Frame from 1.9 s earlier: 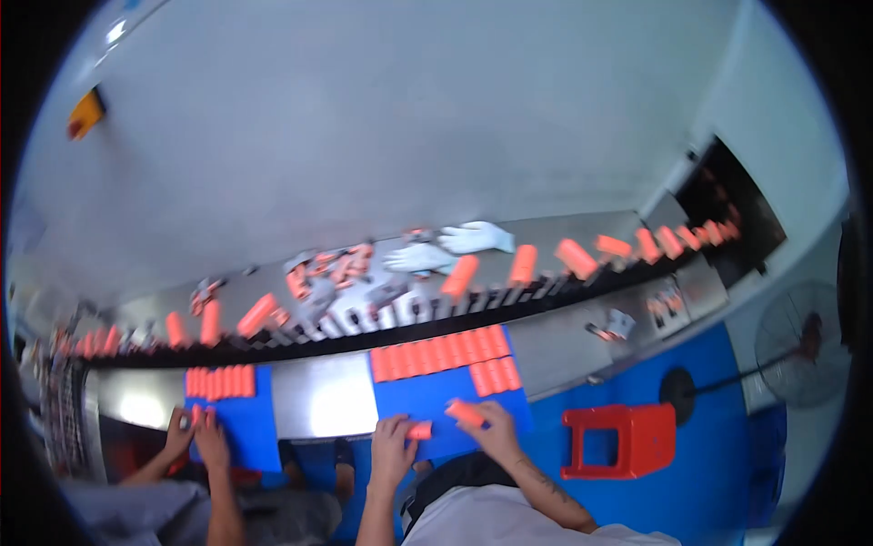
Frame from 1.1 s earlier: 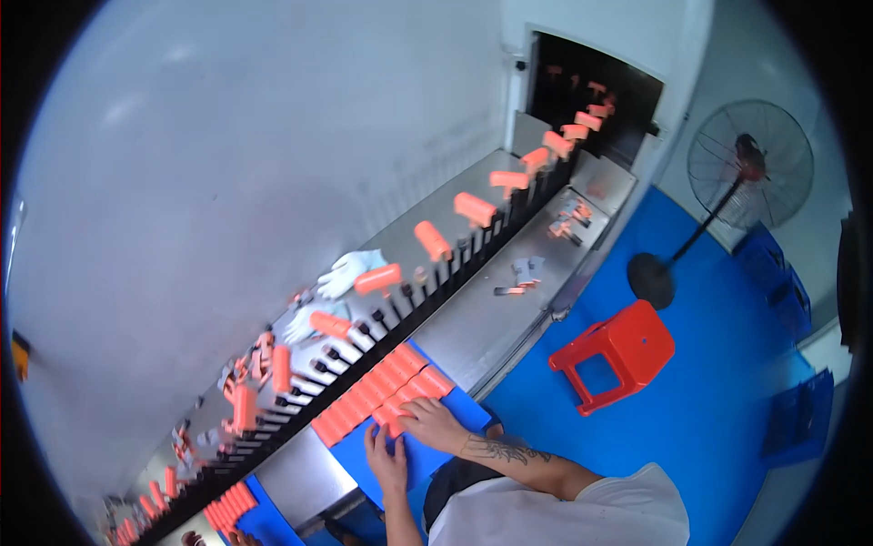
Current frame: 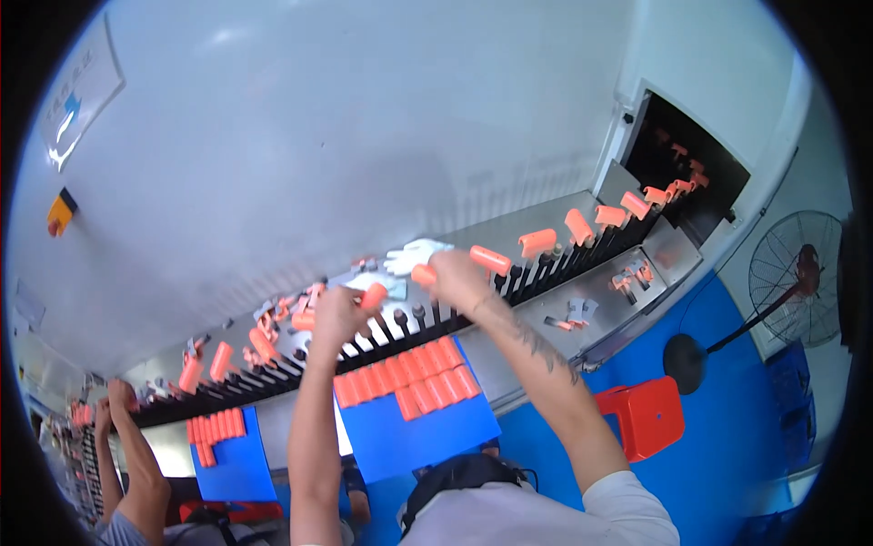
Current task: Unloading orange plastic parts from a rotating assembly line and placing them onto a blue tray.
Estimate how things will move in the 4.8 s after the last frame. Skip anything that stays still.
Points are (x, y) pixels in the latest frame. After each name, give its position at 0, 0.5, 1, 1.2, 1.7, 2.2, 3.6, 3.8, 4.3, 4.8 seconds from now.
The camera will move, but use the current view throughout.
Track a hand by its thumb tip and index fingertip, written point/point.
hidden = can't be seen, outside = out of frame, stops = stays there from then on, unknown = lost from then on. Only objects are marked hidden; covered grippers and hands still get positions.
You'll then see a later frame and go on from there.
orange plastic part: (371, 298) (369, 434) (364, 424) (365, 422) (371, 421) (362, 435) (384, 408) stops
orange plastic part: (426, 274) (389, 414) (389, 422) (385, 428) (381, 435) (386, 425) (399, 404) stops
orange plastic part: hidden hidden (574, 224) (574, 224) (574, 224) (574, 224) (344, 304) (258, 333) (337, 433) (342, 421)
orange plastic part: hidden hidden (600, 217) (600, 217) (600, 217) (600, 217) (385, 290) (367, 281) (361, 436) (356, 418)
left hand: (371, 303)/(361, 304) (356, 441)/(360, 427) (366, 437)/(348, 426) (366, 436)/(346, 424) (363, 430)/(357, 425) (352, 436)/(342, 434) (346, 321)/(333, 319) (270, 344)/(271, 349) (327, 443)/(331, 429) (338, 432)/(325, 417)
right hand: (426, 277)/(432, 275) (381, 429)/(379, 414) (378, 446)/(380, 433) (372, 447)/(377, 432) (363, 448)/(370, 430) (372, 443)/(370, 430) (391, 312)/(396, 303) (358, 308)/(365, 302) (359, 456)/(355, 447) (353, 442)/(347, 430)

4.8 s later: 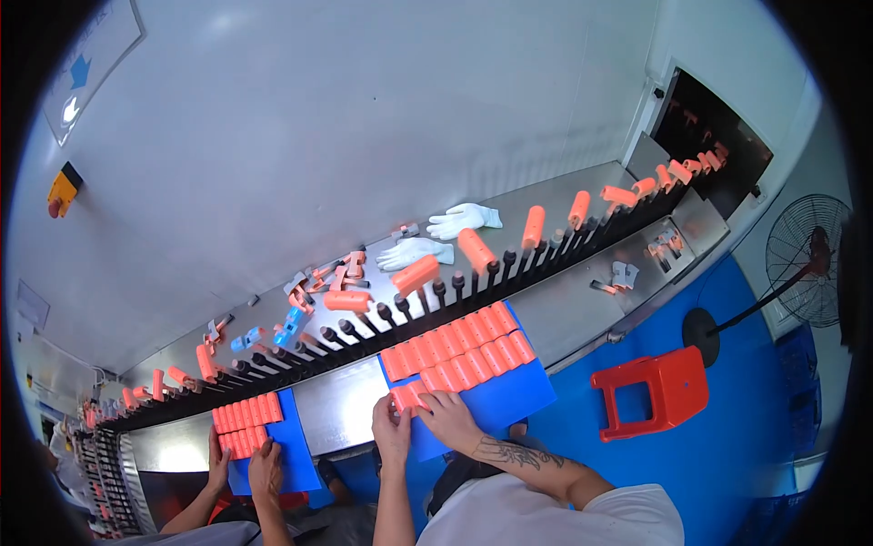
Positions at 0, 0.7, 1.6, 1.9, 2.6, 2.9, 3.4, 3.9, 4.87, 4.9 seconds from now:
orange plastic part: (476, 250) (476, 250) (286, 318) (483, 405) (528, 379) stops
orange plastic part: (533, 227) (533, 227) (370, 264) (513, 383) (541, 374) stops
orange plastic part: hidden hidden hidden (643, 189) (643, 189) (643, 189) (516, 242) (489, 419) (494, 397) (494, 398)
orange plastic part: hidden hidden hidden (661, 182) (661, 182) (661, 182) (542, 224) (524, 390) (505, 392) (505, 392)
left hand: (407, 411)/(391, 396) (492, 317)/(478, 296) (309, 325)/(312, 334) (501, 404)/(489, 389) (569, 384)/(565, 366) (581, 351)/(578, 330) (516, 256)/(498, 258) (505, 422)/(489, 406) (532, 417)/(511, 393) (532, 417)/(511, 393)
right hand: (428, 420)/(421, 407) (541, 256)/(550, 230) (396, 286)/(404, 272) (534, 384)/(533, 363) (577, 369)/(580, 357) (605, 325)/(604, 317) (565, 231)/(563, 229) (547, 396)/(540, 376) (580, 400)/(580, 376) (582, 399)/(582, 375)

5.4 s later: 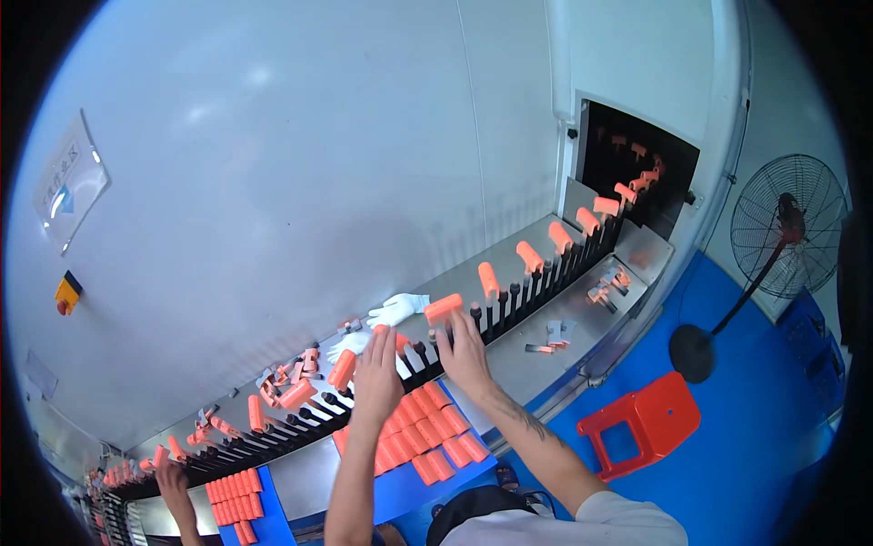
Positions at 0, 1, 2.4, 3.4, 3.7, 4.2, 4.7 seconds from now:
orange plastic part: (390, 337) (381, 497) (400, 478) stops
orange plastic part: (443, 308) (395, 484) (414, 476) stops
orange plastic part: hidden hidden (474, 281) (330, 461) (352, 508) (341, 498) (367, 502)
orange plastic part: hidden hidden (510, 260) (401, 403) (363, 494) (358, 494) (380, 497)
left hand: (389, 374)/(392, 343) (371, 506)/(373, 490) (420, 479)/(388, 463) (331, 461)/(319, 447) (347, 515)/(349, 502) (337, 509)/(326, 498) (360, 513)/(341, 500)
right hand: (440, 339)/(445, 323) (393, 498)/(385, 487) (454, 460)/(459, 423) (383, 416)/(383, 393) (370, 506)/(360, 495) (357, 517)/(347, 504) (467, 452)/(470, 446)

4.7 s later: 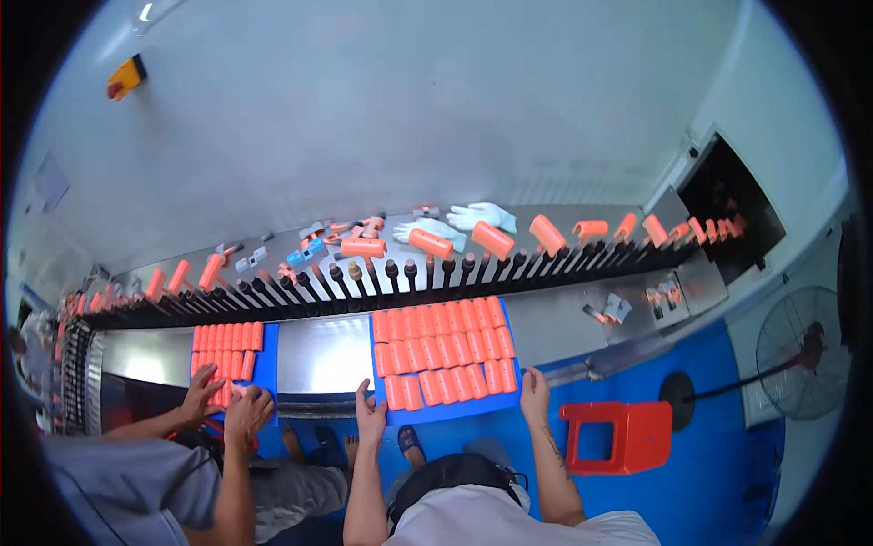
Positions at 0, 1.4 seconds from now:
blue tray: (446, 359) outside
orange plastic part: (446, 351) outside
orange plastic part: (461, 348) outside
orange plastic part: (415, 355) outside
orange plastic part: (431, 352) outside
orange plastic part: (383, 359) outside
orange plastic part: (400, 358) outside
orange plastic part: (492, 377) outside
orange plastic part: (507, 375) outside
orange plastic part: (462, 384) outside
orange plastic part: (477, 381) outside
orange plastic part: (431, 388) outside
orange plastic part: (446, 385) outside
orange plastic part: (396, 393) outside
orange plastic part: (412, 392) outside
left hand: (383, 404)/(365, 382) outside
right hand: (525, 374)/(525, 370) outside

